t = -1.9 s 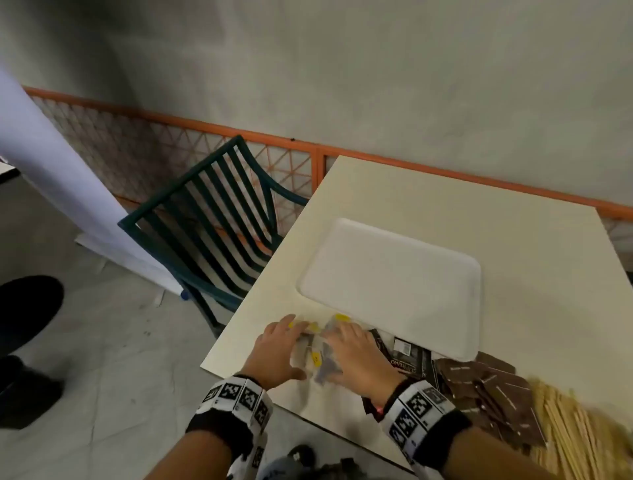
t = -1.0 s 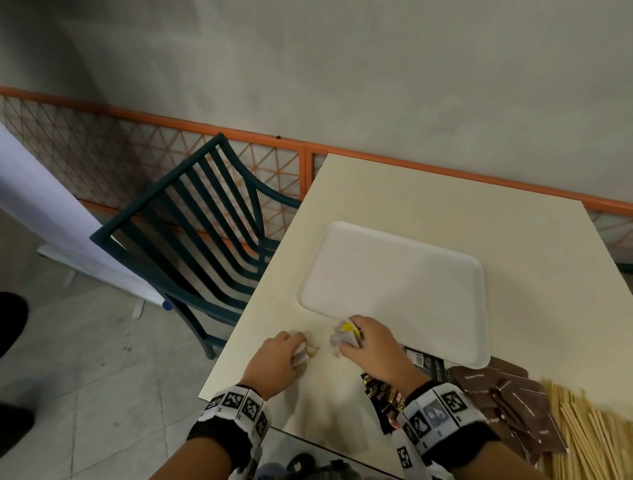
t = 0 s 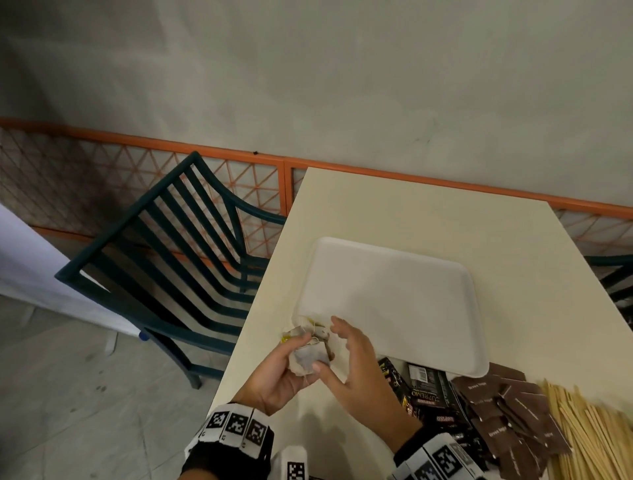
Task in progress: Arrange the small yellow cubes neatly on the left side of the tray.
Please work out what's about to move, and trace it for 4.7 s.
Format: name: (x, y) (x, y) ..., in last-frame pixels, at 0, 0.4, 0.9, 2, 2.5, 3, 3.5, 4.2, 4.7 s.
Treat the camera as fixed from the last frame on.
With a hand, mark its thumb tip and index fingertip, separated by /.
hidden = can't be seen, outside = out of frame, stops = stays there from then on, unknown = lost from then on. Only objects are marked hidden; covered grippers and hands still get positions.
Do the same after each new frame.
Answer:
bunch of tea bags: (309, 347) (312, 354) (314, 349) (285, 322) (275, 304) (280, 283) (282, 278) (290, 274) (283, 288)
yellow-tagged tea bag: hidden hidden (352, 328) (335, 320) (329, 273) (327, 249) (326, 241) stops
yellow-tagged tea bag: hidden hidden hidden hidden hidden hidden hidden (310, 269) (339, 258)
left hand: (313, 333)/(323, 332) (317, 344)/(330, 340) (318, 338)/(327, 329) (296, 319)/(296, 306) (285, 302)/(284, 291) (295, 279)/(286, 278) (298, 276)/(290, 275) (306, 266)/(304, 268) (293, 283)/(293, 275)
right hand: (314, 364)/(328, 319) (320, 373)/(327, 369) (354, 341)/(359, 337) (336, 319)/(338, 310) (340, 280)/(331, 268) (328, 271)/(326, 257) (327, 262)/(324, 243) (312, 276)/(310, 276) (344, 260)/(352, 257)

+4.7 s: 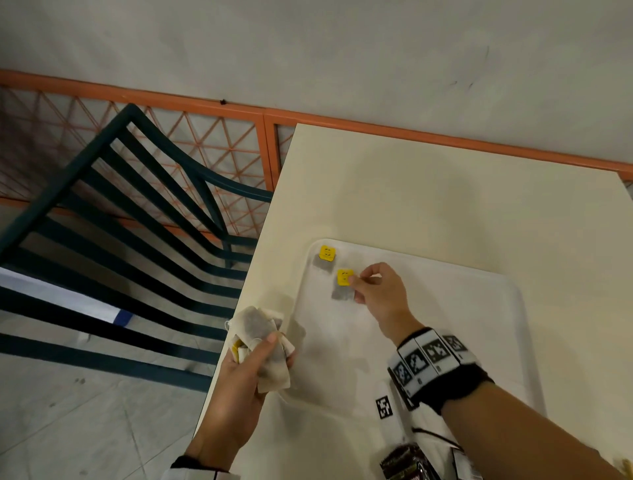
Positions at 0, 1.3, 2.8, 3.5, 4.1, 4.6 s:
bunch of tea bags: (261, 346) (272, 341) (275, 334) (271, 335) (269, 331) (268, 337)
yellow-tagged tea bag: (343, 284) (349, 257) stops
yellow-tagged tea bag: hidden hidden (314, 307) (319, 271) stops
yellow-tagged tea bag: hidden hidden hidden hidden (303, 324) (344, 285)
left hand: (276, 338)/(275, 320) (281, 332)/(283, 312) (282, 322)/(282, 305) (276, 331)/(273, 313) (285, 319)/(282, 304) (279, 323)/(276, 309)
right hand: (350, 280)/(362, 280) (332, 283)/(317, 263) (320, 302)/(329, 297) (329, 266)/(338, 261) (309, 323)/(306, 317) (348, 294)/(346, 285)

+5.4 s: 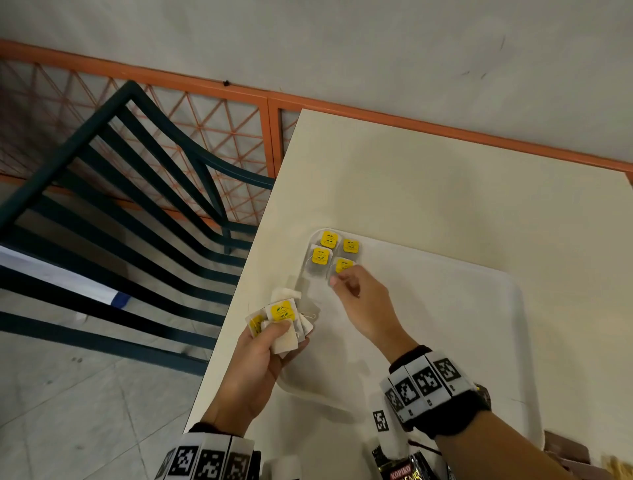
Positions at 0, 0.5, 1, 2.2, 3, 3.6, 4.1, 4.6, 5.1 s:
bunch of tea bags: (281, 322) (285, 327) (273, 333) (257, 334) (274, 343) (267, 345) (269, 346) (262, 340) (260, 352)
yellow-tagged tea bag: hidden hidden hidden hidden (286, 327) (334, 312) (330, 304) stops
left hand: (287, 319)/(292, 301) (299, 329)/(305, 306) (283, 324)/(292, 311) (262, 324)/(264, 308) (288, 337)/(295, 313) (275, 339)/(280, 318) (276, 338)/(279, 318) (277, 324)/(283, 310) (282, 333)/(284, 326)
right hand: (331, 276)/(335, 278) (301, 316)/(304, 312) (328, 287)/(321, 286) (323, 342)/(308, 328) (294, 327)/(296, 324) (343, 308)/(348, 307) (342, 300)/(348, 300) (278, 343)/(288, 342) (307, 328)/(303, 331)

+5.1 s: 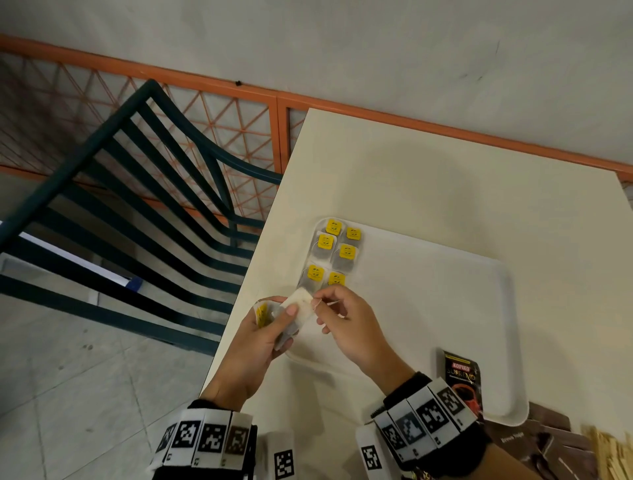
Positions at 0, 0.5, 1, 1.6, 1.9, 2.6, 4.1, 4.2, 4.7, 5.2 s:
bunch of tea bags: (272, 321) (283, 330) (265, 330) (265, 335) (265, 334) (271, 334) hidden hidden hidden hidden
yellow-tagged tea bag: (300, 305) (309, 329) (291, 326) (303, 307) stops
yellow-tagged tea bag: hidden hidden hidden hidden (286, 330) (305, 341) (326, 315) stops
yellow-tagged tea bag: hidden hidden hidden hidden hidden hidden (279, 347) (282, 348) (300, 351) (307, 343)
left hand: (292, 304)/(294, 299) (313, 336)/(303, 324) (288, 321)/(293, 316) (268, 330)/(277, 316) (278, 326)/(283, 311) (299, 327)/(295, 327) (276, 325)/(297, 317) (285, 327)/(296, 314) (294, 328)/(282, 308) (282, 357)/(287, 349)
right hand: (314, 301)/(311, 302) (308, 316)/(304, 319) (301, 331)/(297, 325) (315, 312)/(309, 306) (287, 331)/(293, 326) (314, 345)/(305, 341) (334, 310)/(341, 312) (336, 308)/(345, 310) (307, 349)/(307, 339) (317, 342)/(325, 344)

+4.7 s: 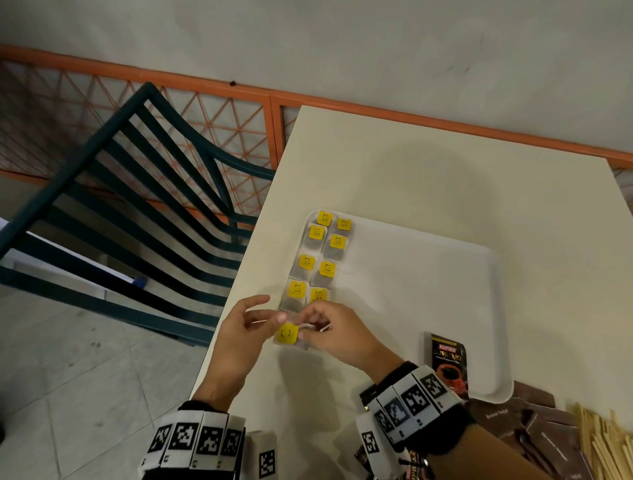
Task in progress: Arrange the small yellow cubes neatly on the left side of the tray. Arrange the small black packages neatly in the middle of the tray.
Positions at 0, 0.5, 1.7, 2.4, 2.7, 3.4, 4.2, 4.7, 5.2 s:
black coffee sachet: (449, 364) (449, 364) (451, 387) (341, 414) (332, 423) (351, 428) hidden hidden hidden
stack of black coffee sachets: (401, 469) (401, 469) (401, 469) (389, 477) (370, 469) (387, 404) (355, 381) (352, 356) (347, 355)
left hand: (283, 312)/(272, 294) (272, 339)/(276, 331) (403, 397)/(387, 391) (340, 379)/(355, 372) (333, 388)/(343, 383) (355, 365)/(377, 371) (391, 364)/(394, 366) (362, 309)/(382, 314) (389, 349)/(387, 325)
right hand: (296, 332)/(296, 322) (307, 327)/(314, 328) (453, 376)/(450, 361) outside/(375, 420) outside/(350, 447) (383, 416)/(391, 380) (342, 404)/(353, 303) (329, 388)/(350, 280) (341, 398)/(334, 290)

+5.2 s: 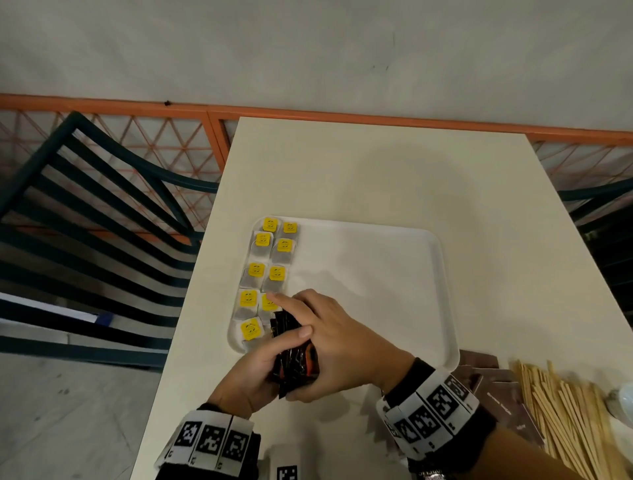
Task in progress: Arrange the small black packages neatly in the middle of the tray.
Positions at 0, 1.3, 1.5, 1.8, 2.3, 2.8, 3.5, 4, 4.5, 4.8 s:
stack of black coffee sachets: (294, 353) (271, 321) (270, 320) (263, 319) (250, 316) (251, 316) (265, 307) stops
black coffee sachet: hidden (294, 302) (290, 300) (306, 272) (315, 228) (310, 227) stops
black coffee sachet: hidden hidden hidden (272, 309) (260, 303) (261, 303) (281, 284) (324, 247) (338, 231) (337, 232)
left hand: (318, 340)/(326, 318) (294, 307)/(302, 293) (286, 304)/(296, 291) (272, 311)/(279, 299) (258, 308)/(264, 291) (260, 307)/(264, 292) (275, 284)/(281, 274) (271, 300)/(279, 287) stops
right hand: (286, 396)/(268, 292) (293, 306)/(305, 278) (300, 308)/(305, 306) (320, 289)/(319, 282) (324, 240)/(327, 237) (318, 237)/(325, 234) (293, 291)/(292, 293) (335, 265)/(335, 261) (346, 241)/(347, 242) (346, 240)/(348, 241)

